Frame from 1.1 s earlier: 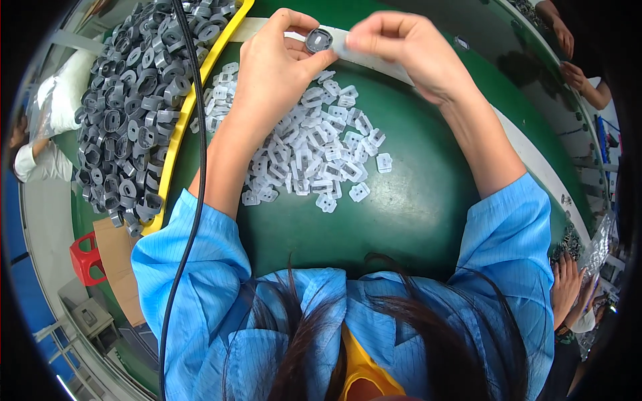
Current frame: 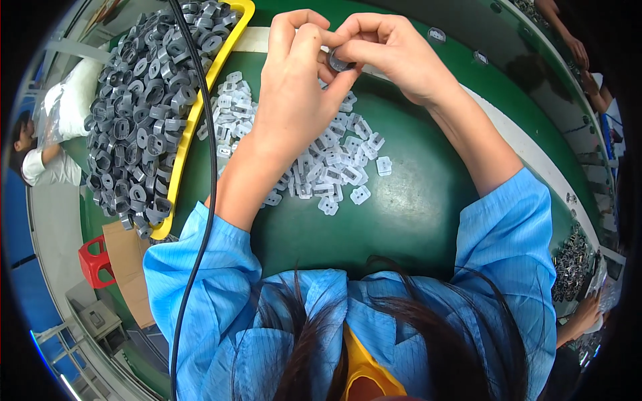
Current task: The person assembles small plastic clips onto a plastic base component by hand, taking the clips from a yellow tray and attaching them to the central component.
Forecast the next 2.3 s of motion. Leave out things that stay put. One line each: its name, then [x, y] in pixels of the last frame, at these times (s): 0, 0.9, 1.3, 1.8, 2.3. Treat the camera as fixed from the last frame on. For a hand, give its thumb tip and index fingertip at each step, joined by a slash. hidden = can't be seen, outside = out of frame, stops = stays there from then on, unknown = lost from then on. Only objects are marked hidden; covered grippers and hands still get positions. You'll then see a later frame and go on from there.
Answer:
dark gray round plastic base: [340, 60] [393, 19] [411, 22] [441, 30] [441, 30]
left hand: [348, 66]/[337, 37] [244, 15]/outside [201, 34]/[189, 18] [321, 57]/[311, 30] [323, 54]/[308, 26]
right hand: [337, 50]/[331, 49] [396, 21]/[399, 10] [408, 0]/outside [348, 72]/[348, 63] [342, 90]/[362, 86]

